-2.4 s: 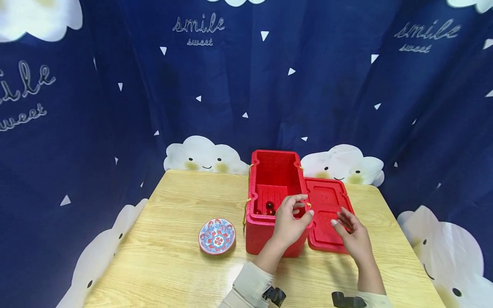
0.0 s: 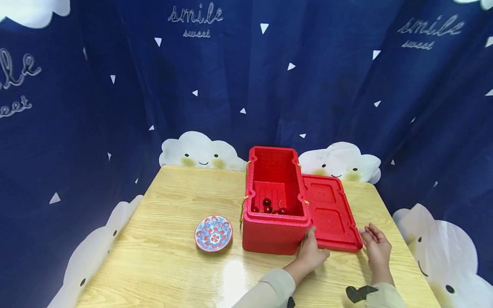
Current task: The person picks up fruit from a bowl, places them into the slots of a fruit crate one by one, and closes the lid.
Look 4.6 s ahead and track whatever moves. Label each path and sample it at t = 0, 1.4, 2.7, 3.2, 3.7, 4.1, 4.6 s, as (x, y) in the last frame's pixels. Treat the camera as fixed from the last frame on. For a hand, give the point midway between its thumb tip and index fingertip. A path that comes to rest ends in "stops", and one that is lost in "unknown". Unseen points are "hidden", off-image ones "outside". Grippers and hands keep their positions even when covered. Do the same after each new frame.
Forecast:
red foam crate lid: (327, 210) (330, 213) (348, 216) (353, 208) (359, 204) (353, 195) (338, 186)
left hand: (323, 237) (323, 239) (334, 236) (342, 229) (340, 223) (338, 217) (321, 209)
right hand: (366, 226) (364, 232) (385, 237) (389, 236) (397, 236) (392, 224) (374, 215)

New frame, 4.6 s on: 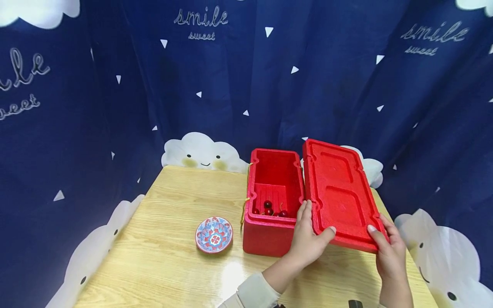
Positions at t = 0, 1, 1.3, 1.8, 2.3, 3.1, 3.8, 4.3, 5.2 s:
red foam crate lid: (340, 189) (299, 171) (293, 167) (287, 156) (282, 146) (282, 146) (286, 140) (294, 140) (291, 142)
left hand: (323, 212) (273, 186) (267, 183) (262, 177) (257, 168) (258, 169) (259, 159) (258, 152) (248, 153)
right hand: (375, 219) (329, 196) (323, 190) (317, 180) (312, 173) (313, 171) (317, 164) (326, 158) (326, 161)

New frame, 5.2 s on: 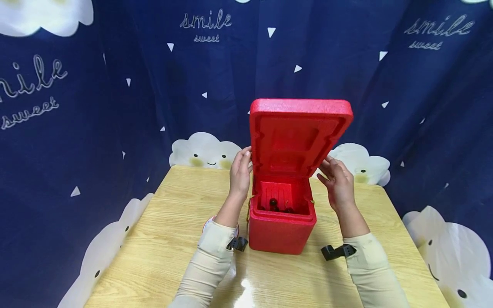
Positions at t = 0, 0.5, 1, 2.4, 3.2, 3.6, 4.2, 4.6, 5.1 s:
red foam crate lid: (293, 139) (294, 155) (290, 160) (290, 165) (284, 167) (284, 168) (283, 172) stops
left hand: (252, 150) (251, 152) (250, 154) (258, 160) (262, 167) (262, 169) (262, 171) stops
right hand: (329, 158) (330, 160) (328, 162) (326, 162) (314, 170) (314, 173) (311, 178) (312, 181) (311, 183)

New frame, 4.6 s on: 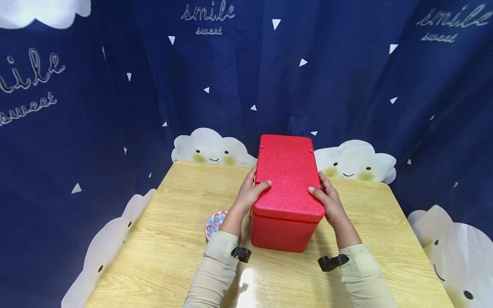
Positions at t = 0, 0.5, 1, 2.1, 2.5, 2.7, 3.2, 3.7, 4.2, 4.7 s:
left hand: (266, 172) (267, 172) (266, 174) (267, 178) (263, 178) (264, 177) (264, 175) (265, 160) (269, 153) (270, 154)
right hand: (317, 180) (315, 181) (317, 181) (317, 184) (316, 184) (316, 184) (316, 184) (313, 165) (311, 156) (309, 157)

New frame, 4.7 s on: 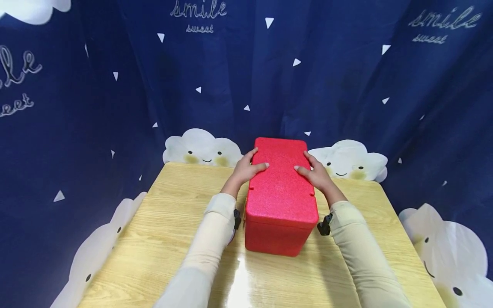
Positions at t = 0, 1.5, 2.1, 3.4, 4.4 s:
left hand: (264, 155) (263, 156) (263, 157) (263, 155) (263, 182)
right hand: (303, 158) (303, 158) (304, 158) (304, 155) (310, 183)

